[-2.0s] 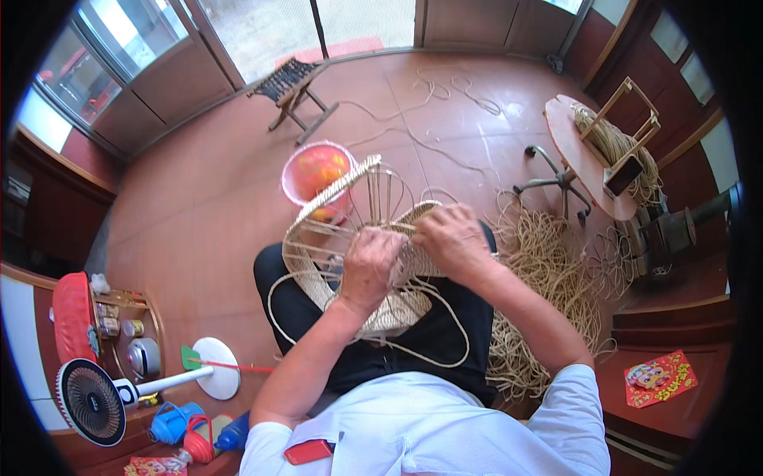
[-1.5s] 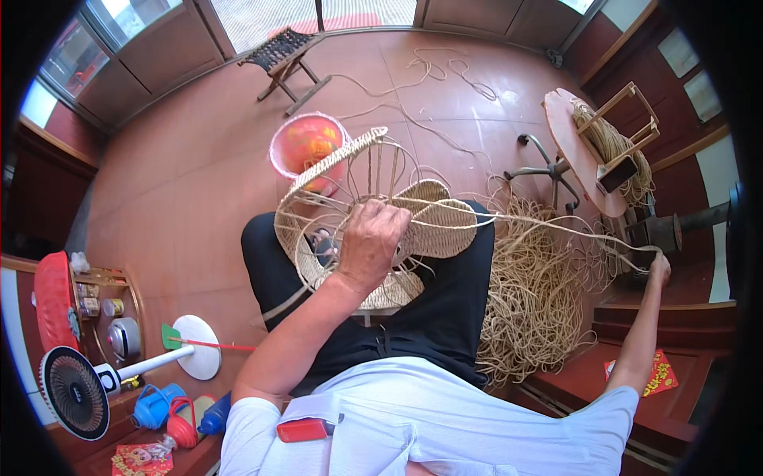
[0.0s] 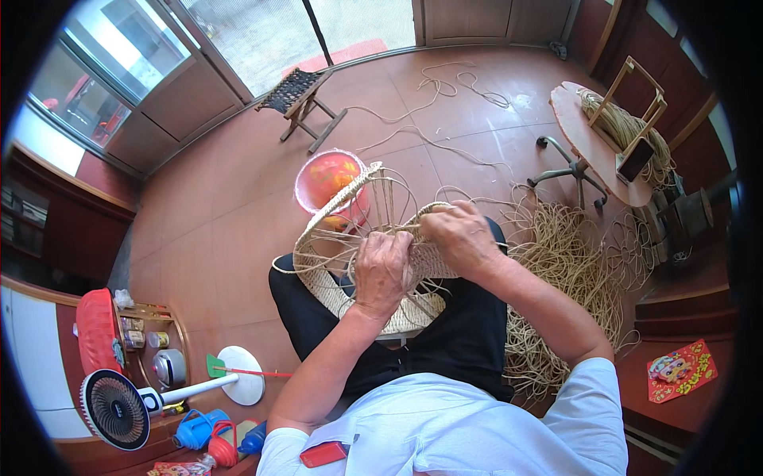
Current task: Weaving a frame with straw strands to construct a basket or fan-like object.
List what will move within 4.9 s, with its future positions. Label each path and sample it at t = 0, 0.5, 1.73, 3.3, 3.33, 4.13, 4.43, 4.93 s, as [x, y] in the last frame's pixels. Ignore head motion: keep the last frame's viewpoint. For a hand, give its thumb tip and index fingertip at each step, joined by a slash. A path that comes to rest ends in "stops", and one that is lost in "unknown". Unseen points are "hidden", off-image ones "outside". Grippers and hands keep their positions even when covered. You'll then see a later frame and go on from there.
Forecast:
long straw weaving strand: [414, 225] [622, 235] [300, 279] [369, 250] [369, 250] [359, 260] [308, 271] [352, 269]
left hand: [409, 247]/[407, 242] [416, 239]/[413, 226] [150, 339]/[154, 336] [329, 265]/[331, 248] [331, 266]/[333, 251] [320, 272]/[315, 264] [179, 309]/[178, 308] [253, 320]/[245, 305]
right hand: [436, 229]/[433, 224] [687, 279]/[683, 267] [413, 241]/[419, 237] [413, 241]/[421, 233] [412, 241]/[421, 233] [413, 241]/[422, 230] [416, 242]/[427, 230] [412, 242]/[423, 240]

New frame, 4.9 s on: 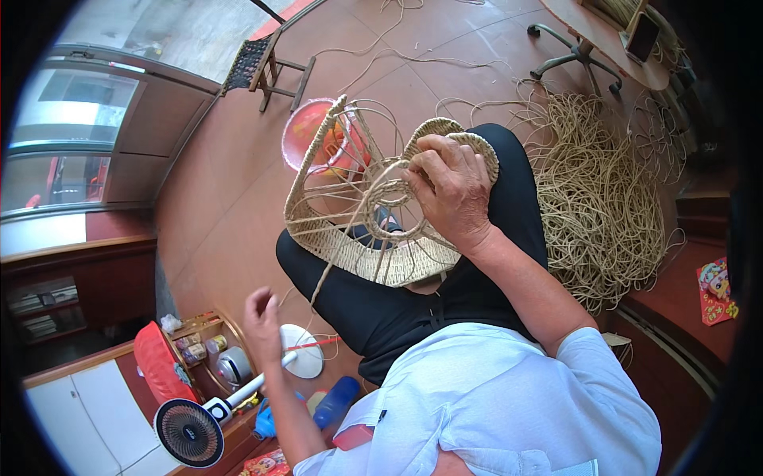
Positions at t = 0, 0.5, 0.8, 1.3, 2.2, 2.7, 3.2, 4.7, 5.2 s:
long straw weaving strand: [352, 226] [412, 180] [409, 173] [380, 188] [395, 131] [386, 187] [273, 260] [276, 244] [353, 187]
left hand: [281, 303]/[270, 291] [391, 210]/[395, 194] [394, 155]/[392, 141] [344, 203]/[340, 195] [343, 116]/[340, 106] [341, 179]/[330, 171] [179, 332]/[176, 333] [162, 332]/[160, 335] [340, 199]/[336, 191]
right hand: [410, 176]/[421, 170] [415, 181]/[414, 165] [415, 183]/[412, 167] [415, 185]/[414, 166] [399, 211]/[385, 171] [394, 208]/[377, 175] [366, 197]/[364, 188] [360, 199]/[369, 197] [365, 194]/[371, 190]

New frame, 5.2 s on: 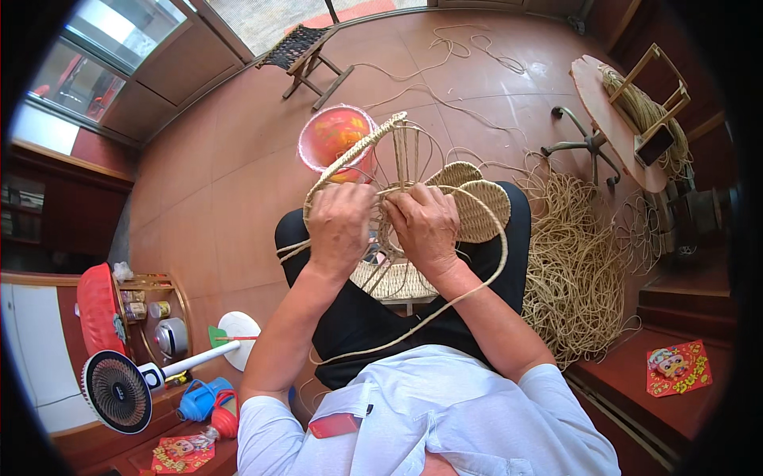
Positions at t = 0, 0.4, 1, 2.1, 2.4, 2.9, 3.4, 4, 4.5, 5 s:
long straw weaving strand: [381, 194] [264, 231] [380, 194] [318, 223] [329, 220] [268, 217] [308, 266] [307, 291] [308, 300] [342, 297]
left hand: [365, 200]/[364, 192] [123, 301]/[119, 307] [369, 202]/[367, 196] [268, 286]/[268, 279] [371, 230]/[374, 211] [343, 273]/[345, 267] [226, 341]/[225, 340] [223, 386]/[223, 389] [221, 408]/[223, 410] [218, 398]/[217, 401]
right hand: [389, 205]/[396, 203] [378, 203]/[386, 186] [392, 201]/[394, 179] [385, 189]/[375, 149] [396, 191]/[402, 153] [660, 226]/[663, 219] [418, 247]/[412, 235] [367, 218]/[361, 216] [382, 233]/[367, 221] [492, 208]/[484, 201]

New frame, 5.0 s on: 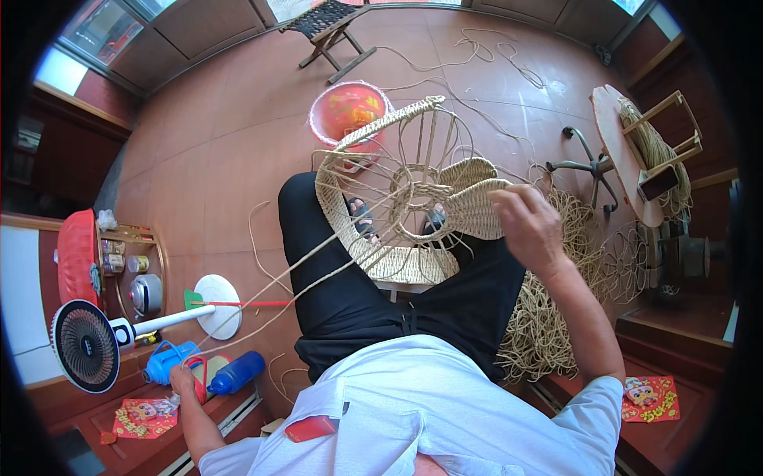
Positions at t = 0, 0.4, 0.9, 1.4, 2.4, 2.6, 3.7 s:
long straw weaving strand: [328, 274] [291, 279] [531, 335] [413, 329] [371, 147] [373, 145] [480, 147]
left hand: [184, 366]/[183, 368] [177, 382]/[177, 385] [180, 363]/[178, 365] [184, 298]/[183, 289] [346, 146]/[344, 147] [379, 161]/[380, 157] [415, 191]/[422, 176]
right hand: [498, 204]/[492, 195] [409, 214]/[396, 196] [649, 282]/[652, 280] [555, 381]/[552, 372] [398, 172]/[408, 154] [391, 171]/[400, 144] [526, 146]/[516, 133]

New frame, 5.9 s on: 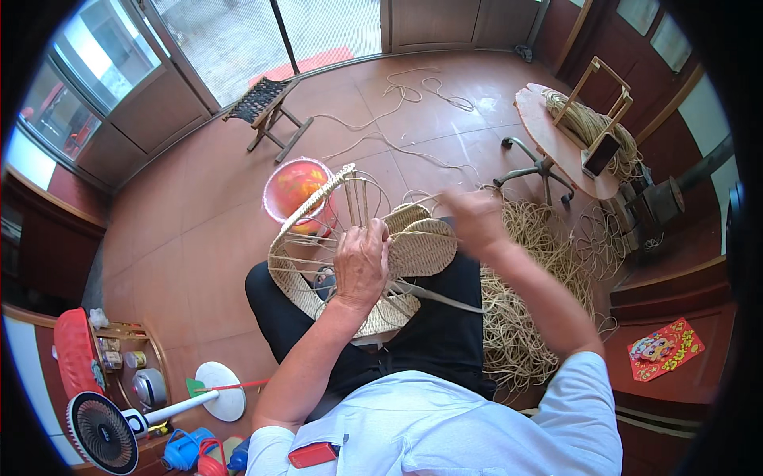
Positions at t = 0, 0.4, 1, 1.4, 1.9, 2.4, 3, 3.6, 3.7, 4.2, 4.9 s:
woven straw basket frame: [358, 252] [355, 251] [359, 255] [357, 256] [364, 252] [364, 250] [346, 192] [361, 251] stops
long straw weaving strand: [417, 221] [512, 253] [385, 225] [441, 186] [535, 272] [453, 248] [406, 223] [412, 193] [407, 198] [363, 210] [380, 201]
left hand: [387, 239]/[382, 235] [387, 238]/[383, 232] [388, 240]/[383, 229] [384, 239]/[378, 233] [396, 239]/[391, 232] [396, 232]/[391, 226] [390, 230]/[386, 225] [393, 220]/[386, 203] [386, 221]/[379, 208] [334, 223]/[333, 208] [361, 216]/[351, 210]
right hand: [454, 202]/[445, 198] [627, 218]/[632, 210] [405, 240]/[406, 233] [512, 191]/[508, 183] [687, 304]/[684, 313] [592, 236]/[593, 221] [433, 226]/[426, 216] [561, 209]/[570, 195] [527, 221]/[533, 201] [382, 251]/[373, 234] [379, 265]/[369, 234]

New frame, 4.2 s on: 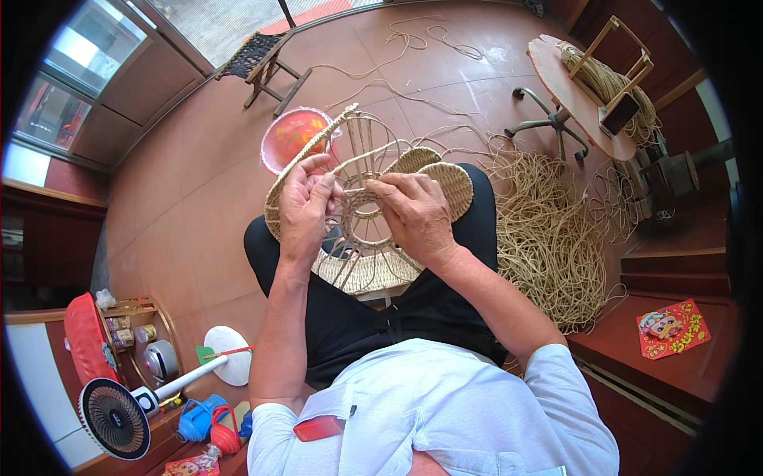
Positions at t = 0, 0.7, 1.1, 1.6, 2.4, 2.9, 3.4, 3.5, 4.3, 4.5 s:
long straw weaving strand: [364, 157] [382, 146] [331, 179] [239, 254] [202, 243] [338, 176] [255, 237] [249, 251] [274, 229] [274, 230]
left hand: [332, 172]/[330, 156] [362, 163]/[351, 157] [307, 196]/[299, 182] [140, 311]/[130, 302] [88, 323]/[85, 333] [324, 183]/[322, 173] [180, 357]/[186, 345] [183, 350]/[186, 341] [298, 249]/[296, 242] [212, 272]/[214, 270]
right hand: [386, 200]/[376, 182] [383, 216]/[371, 182] [360, 202]/[357, 180] [350, 194]/[358, 191] [336, 191]/[343, 191] [341, 191]/[350, 189] [337, 193]/[326, 156] [332, 191]/[318, 154] [340, 187]/[318, 149] [345, 188]/[324, 146]

